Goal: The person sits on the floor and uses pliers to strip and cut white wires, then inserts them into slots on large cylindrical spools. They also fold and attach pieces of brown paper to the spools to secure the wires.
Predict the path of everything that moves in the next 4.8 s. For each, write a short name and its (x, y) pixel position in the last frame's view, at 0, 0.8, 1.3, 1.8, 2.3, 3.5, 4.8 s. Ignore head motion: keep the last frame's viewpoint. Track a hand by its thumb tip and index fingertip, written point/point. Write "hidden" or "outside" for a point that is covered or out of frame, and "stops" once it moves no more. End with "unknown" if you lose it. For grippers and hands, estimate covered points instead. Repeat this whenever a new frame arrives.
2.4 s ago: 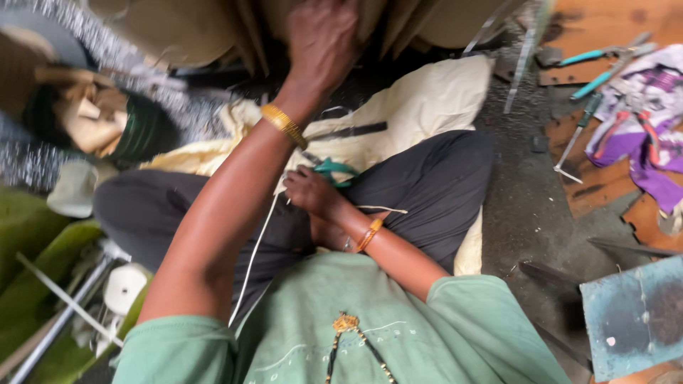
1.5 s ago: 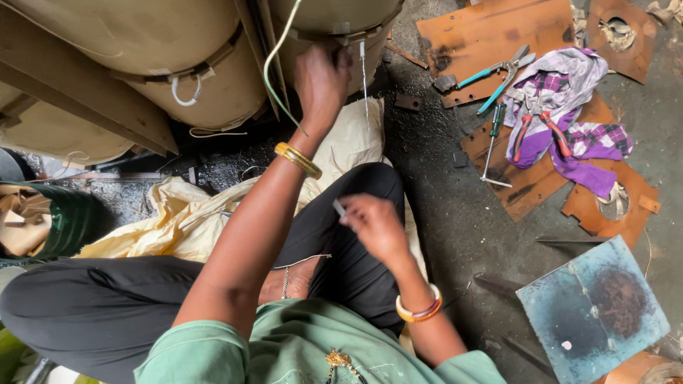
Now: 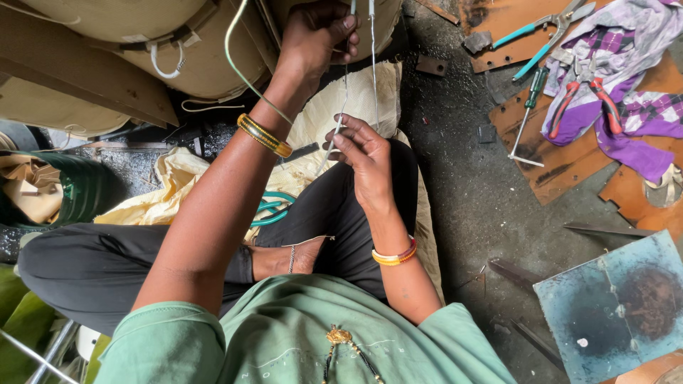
short white sleeve piece: (334, 139) (347, 55) (356, 23) (351, 36) (354, 27) (359, 20) (357, 29)
thin silver lead wire: (346, 85) (343, 95) (352, 82) (347, 89) (351, 77) (356, 72) (356, 68)
left hand: (352, 18)/(355, 22) (346, 23)/(349, 36) (349, 27)/(361, 40) (346, 29)/(346, 41) (351, 22)/(361, 27) (352, 23)/(368, 26) (353, 14)/(369, 28)
right hand: (336, 139)/(336, 120) (346, 55)/(336, 52) (351, 47)/(339, 57) (342, 57)/(335, 62) (353, 50)/(340, 58) (358, 44)/(346, 49) (365, 74)/(352, 85)

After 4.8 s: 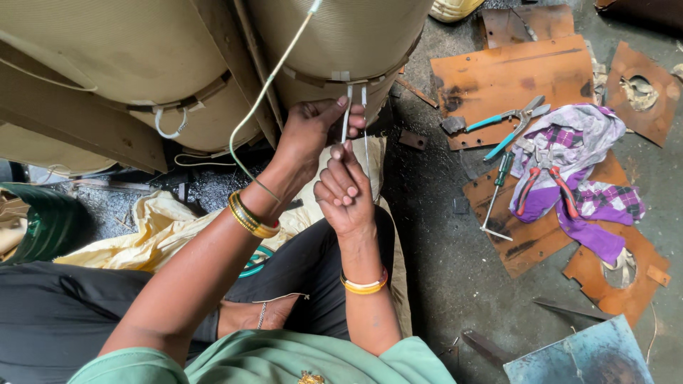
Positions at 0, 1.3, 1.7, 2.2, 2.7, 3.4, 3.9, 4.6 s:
teal-handled cutting pliers: (254, 265) (254, 265) (235, 260) (215, 261) (184, 271) (203, 277) (224, 277) (227, 276)
long white sleeving tube: (169, 326) (169, 326) outside (128, 381) outside (136, 383) (134, 378) (128, 381)
left hand: (345, 98)/(358, 109) (305, 176)/(310, 160) (191, 305)/(188, 288) (173, 264)/(172, 234) (175, 272)/(187, 240) (181, 280)/(195, 249) (185, 285)/(204, 251) (188, 292)/(205, 247)
right hand: (352, 147)/(339, 157) (290, 200)/(273, 213) (237, 268)/(235, 262) (229, 274)/(228, 267) (203, 280)/(202, 275) (215, 287)/(217, 278) (230, 284)/(229, 284) (232, 284)/(228, 275)

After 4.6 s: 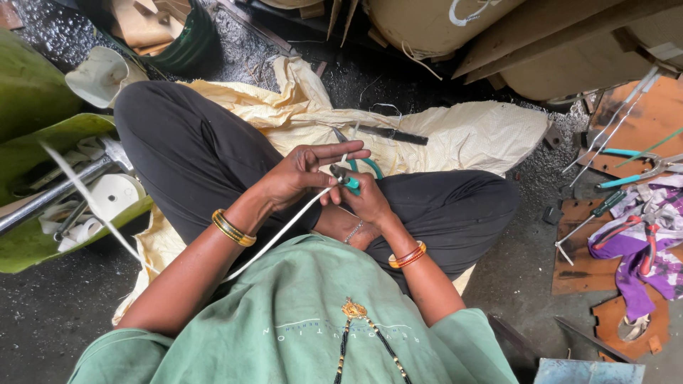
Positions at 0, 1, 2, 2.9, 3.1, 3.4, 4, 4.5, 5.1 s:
short white sleeve piece: hidden (492, 208) (502, 181) (509, 176) (553, 126) (563, 113) (559, 116) (560, 126) (559, 120)
thin silver lead wire: (606, 140) (630, 133) (624, 151) (635, 137) (670, 114) outside (669, 107) (679, 107) outside
left hand: (335, 181)/(358, 146) (578, 70)/(580, 78) (581, 67)/(576, 75) (585, 70)/(581, 77) (586, 72)/(580, 75) (590, 79)/(582, 89) (585, 78)/(570, 88) (581, 79)/(578, 81) (583, 81)/(583, 87)
right hand: (334, 186)/(329, 176) (509, 190)/(508, 185) (506, 173)/(509, 163) (518, 155)/(521, 149) (567, 111)/(560, 104) (579, 96)/(564, 92) (564, 101)/(558, 100) (580, 99)/(569, 95) (567, 106)/(555, 103)

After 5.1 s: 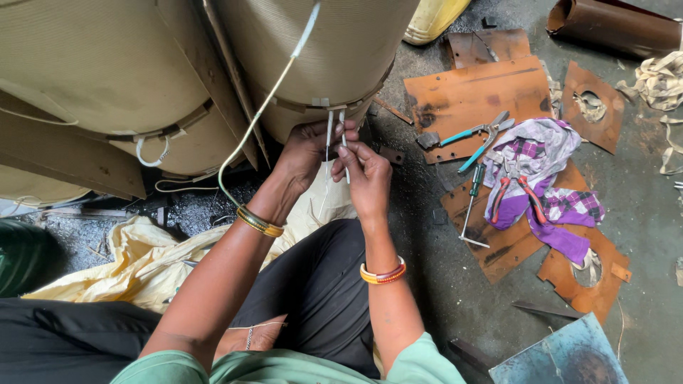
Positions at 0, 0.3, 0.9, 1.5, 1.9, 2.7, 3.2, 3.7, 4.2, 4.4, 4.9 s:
short white sleeve piece: (346, 160) (342, 160) (346, 148) (344, 155) (343, 151) (343, 155) (340, 159) (356, 149) (359, 147) (369, 143) (358, 149)
thin silver lead wire: (343, 132) (342, 134) (343, 127) (345, 136) (343, 133) (343, 179) (339, 178) (365, 177) (367, 184) (381, 185) (360, 183)
left hand: (339, 127)/(349, 127) (344, 126)/(342, 127) (340, 125)/(352, 124) (348, 129)/(348, 126) (340, 139)/(351, 136) (343, 132)/(350, 130) (349, 123)/(346, 125) (347, 118)/(354, 120) (349, 121)/(364, 124) (356, 115)/(371, 117) (352, 108)/(363, 116)
right hand: (341, 149)/(334, 150) (336, 160)/(335, 156) (342, 166)/(336, 164) (336, 173)/(336, 167) (339, 166)/(331, 164) (341, 162)/(333, 161) (335, 179)/(331, 176) (363, 173)/(360, 184) (364, 175)/(361, 184) (375, 171)/(373, 179) (362, 179)/(360, 185)

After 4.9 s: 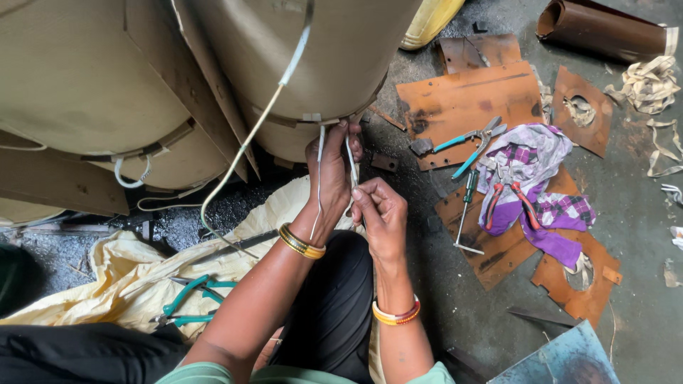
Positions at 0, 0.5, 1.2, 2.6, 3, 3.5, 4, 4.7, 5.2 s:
short white sleeve piece: (351, 160) (350, 157) (339, 139) (326, 125) (328, 129) (332, 130) stops
thin silver lead wire: (319, 192) (319, 192) (319, 192) (325, 196) (366, 171) (378, 161) (362, 144) (357, 176) (369, 155)
thin silver lead wire: (353, 195) (353, 183) (337, 191) (321, 183) (319, 175) (316, 179) (313, 183) (316, 181) (318, 179)
left hand: (345, 119)/(356, 126) (342, 126)/(353, 134) (329, 120)/(338, 129) (294, 168)/(311, 163) (319, 157)/(318, 148) (320, 142)/(326, 132) stops
right hand: (355, 191)/(354, 197) (351, 188)/(349, 194) (335, 163)/(329, 164) (325, 150)/(316, 139) (318, 150)/(318, 146) (325, 150)/(320, 145) (323, 139)/(314, 152) (329, 153)/(334, 148) (347, 150)/(353, 160)

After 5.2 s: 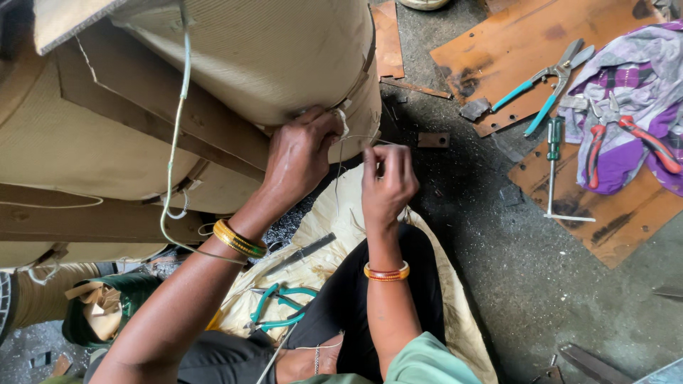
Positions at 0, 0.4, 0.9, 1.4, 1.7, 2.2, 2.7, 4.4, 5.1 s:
teal-handled cutting pliers: (274, 319) (274, 319) (274, 319) (274, 319) (274, 319) (274, 319) (274, 319) (274, 319) (289, 299)
thin silver lead wire: (368, 138) (365, 170) (362, 183) (346, 185) (361, 135) (372, 132) (388, 141) hidden hidden
thin silver lead wire: (338, 176) (358, 154) (385, 126) (360, 162) (345, 184) (347, 179) hidden hidden hidden
right hand: (365, 138)/(376, 147) (346, 142)/(349, 143) (345, 149)/(360, 136) (351, 139)/(341, 154) (350, 143)/(362, 140) (359, 139)/(365, 140) (341, 143)/(347, 135) (357, 164)/(360, 164) (252, 311)/(246, 299)

